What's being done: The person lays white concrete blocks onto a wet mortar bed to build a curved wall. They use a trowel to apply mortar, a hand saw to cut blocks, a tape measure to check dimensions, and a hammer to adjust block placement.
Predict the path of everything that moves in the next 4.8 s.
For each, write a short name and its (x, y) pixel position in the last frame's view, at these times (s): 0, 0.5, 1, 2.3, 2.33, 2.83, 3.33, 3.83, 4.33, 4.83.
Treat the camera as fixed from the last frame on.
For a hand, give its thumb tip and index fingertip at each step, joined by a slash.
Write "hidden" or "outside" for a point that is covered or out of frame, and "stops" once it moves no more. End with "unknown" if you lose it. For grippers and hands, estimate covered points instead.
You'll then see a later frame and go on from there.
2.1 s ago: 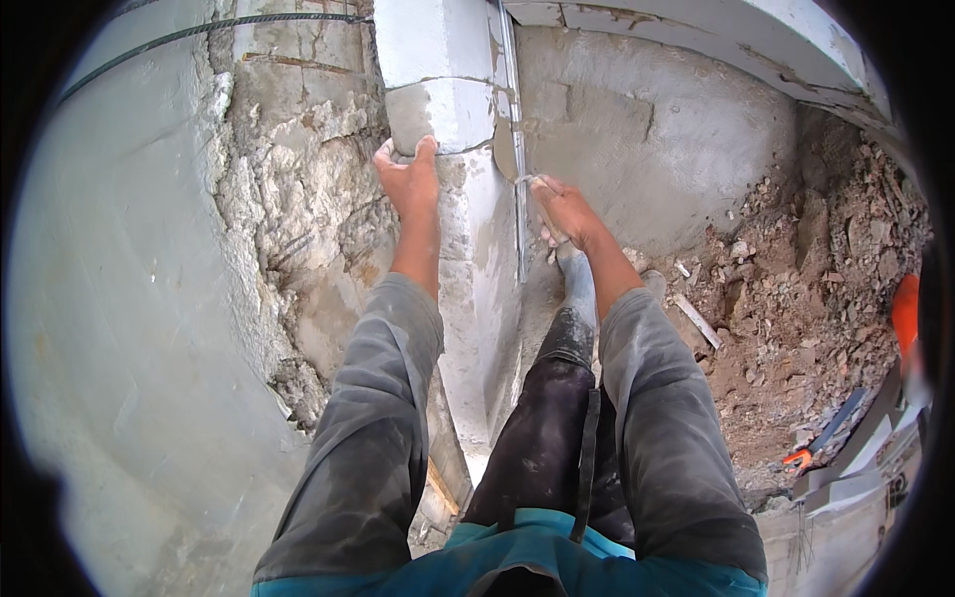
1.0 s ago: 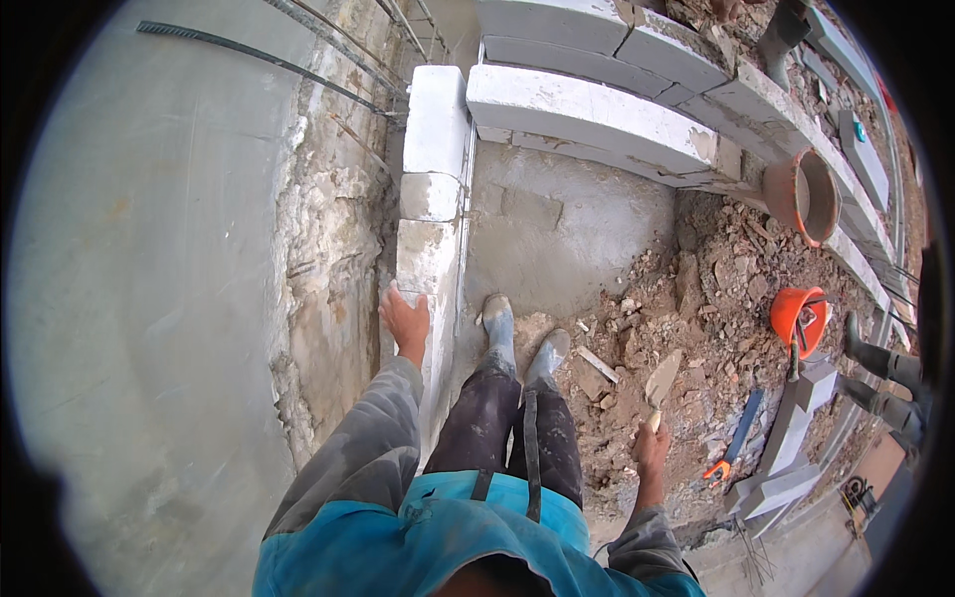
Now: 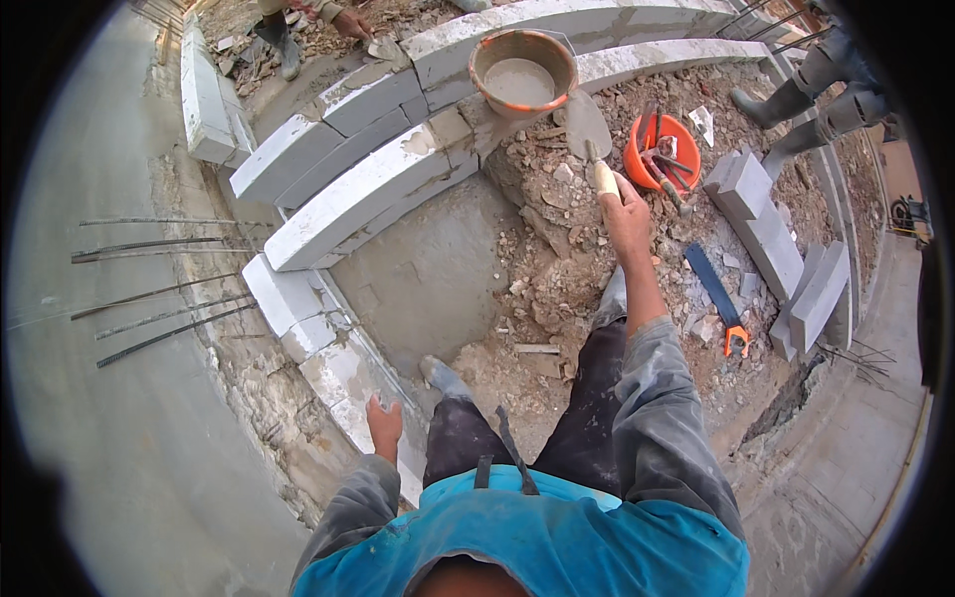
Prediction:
wooden-handled trowel: (592, 148) (662, 255) (676, 251) (676, 251) (676, 251) (676, 251) (676, 251) (676, 251) hidden hidden
red claw hammer: (661, 179) (661, 179) (661, 179) (506, 325) (508, 328) (513, 337) (504, 318) (390, 342) (347, 325) (324, 330)
metal nail: hidden hidden hidden hidden hidden hidden hidden (306, 368) (298, 343) (303, 341)
left hand: (394, 404)/(375, 392) (466, 367)/(452, 350) (533, 314)/(523, 297) (508, 309)/(511, 314) (512, 308)/(515, 314) (524, 323)/(510, 320) (505, 325)/(504, 317) (316, 372)/(321, 366) (300, 342)/(298, 341) (304, 342)/(301, 339)
right hand: (602, 195)/(606, 174) (671, 289)/(678, 274) (682, 211)/(688, 204) (655, 173)/(648, 165) (653, 174)/(646, 164) (665, 155)/(663, 149) (502, 311)/(499, 306) (391, 382)/(388, 363) (345, 352)/(342, 335) (321, 346)/(310, 327)

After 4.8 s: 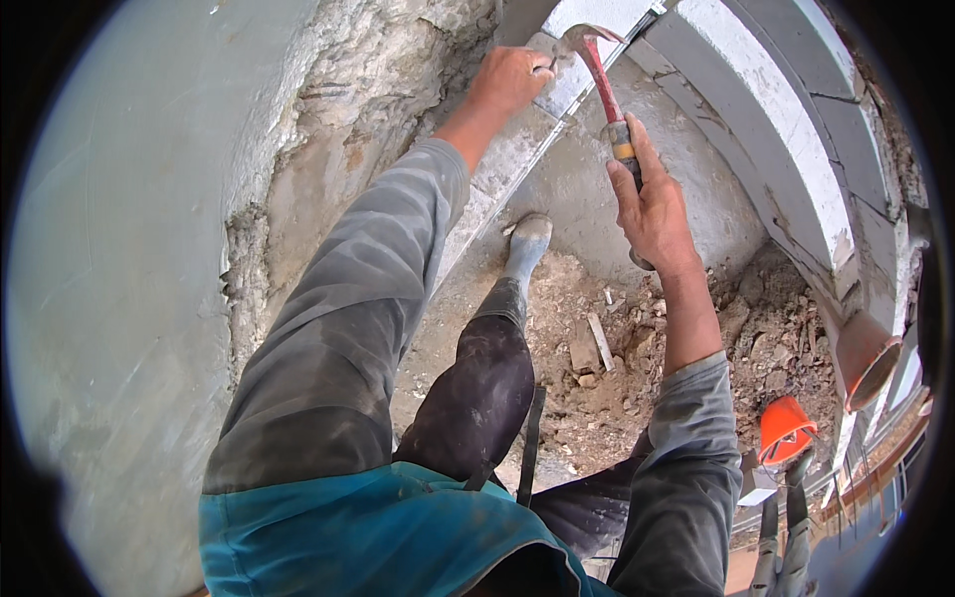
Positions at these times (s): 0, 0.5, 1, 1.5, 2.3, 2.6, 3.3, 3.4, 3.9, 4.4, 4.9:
red claw hammer: (615, 127) (618, 124) (618, 126) (618, 124) (610, 135) (597, 142) (597, 141) (593, 150) (611, 252) (567, 366) (607, 402)
left hand: (550, 71)/(546, 61) (550, 77)/(545, 64) (561, 92)/(543, 50) (570, 115)/(508, 58) (569, 111)/(510, 56) (570, 113)/(509, 59) (570, 113)/(508, 58) (572, 112)/(509, 58) (592, 190)/(577, 167) (604, 328)/(598, 334) (634, 368)/(629, 373)
right hand: (619, 162)/(637, 118) (620, 166)/(633, 118) (613, 173)/(628, 119) (610, 171)/(628, 121) (597, 180)/(617, 128) (598, 181)/(614, 128) (598, 186)/(609, 131) (599, 190)/(608, 137) (610, 297)/(640, 256) (761, 469)/(761, 464) (771, 423)/(770, 423)

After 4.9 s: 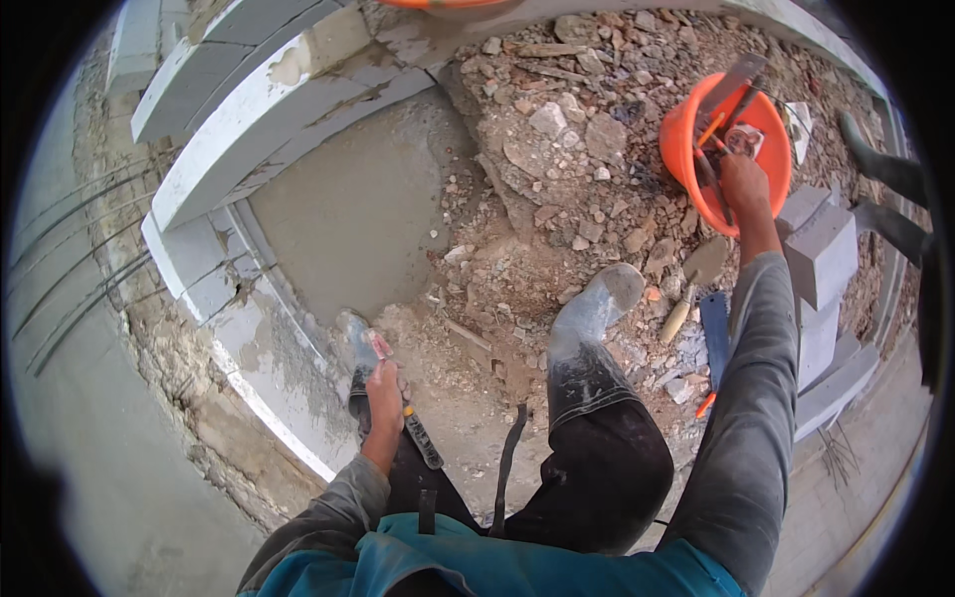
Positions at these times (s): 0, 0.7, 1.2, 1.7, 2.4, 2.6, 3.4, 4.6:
red claw hammer: (404, 406) (423, 350) (309, 372) (304, 286) (219, 251) (203, 244) stops
metal nail: hidden hidden hidden (182, 304) (179, 259) (182, 256) (188, 257) (191, 268)
left hand: (393, 361)/(400, 366) (400, 388)/(398, 363) (251, 373)/(257, 366) (179, 301)/(180, 296) (178, 262)/(177, 256) (182, 260)/(180, 254) (187, 261)/(182, 255) (212, 268)/(181, 276)
right hand: (730, 172)/(732, 174) (413, 382)/(417, 375) (277, 415)/(290, 392) (256, 334)/(248, 319) (180, 303)/(173, 279) (170, 292)/(159, 272) (171, 283)/(160, 266) (176, 292)/(171, 273)

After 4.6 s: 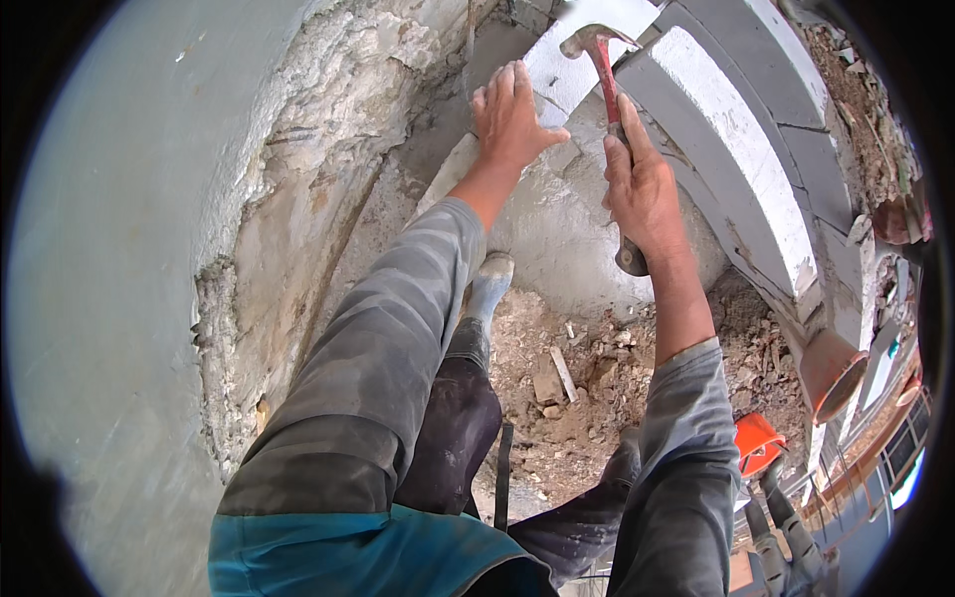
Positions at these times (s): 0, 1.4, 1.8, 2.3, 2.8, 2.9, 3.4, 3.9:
red claw hammer: (616, 128) (573, 367) (632, 525) (468, 489) (552, 507) (577, 518) stops
left hand: (568, 130)/(522, 60) (503, 303)/(495, 267) (421, 312)/(417, 284) (327, 279)/(326, 269) (379, 363)/(383, 336) (388, 367)/(397, 337) (486, 423)/(501, 393) (549, 477)/(562, 452)
right hand: (611, 148)/(618, 110) (578, 400)/(596, 379) (604, 553)/(620, 540) (474, 502)/(466, 503) (534, 535)/(542, 537) (541, 550)/(549, 553) (366, 478)/(369, 473) (387, 543)/(393, 539)

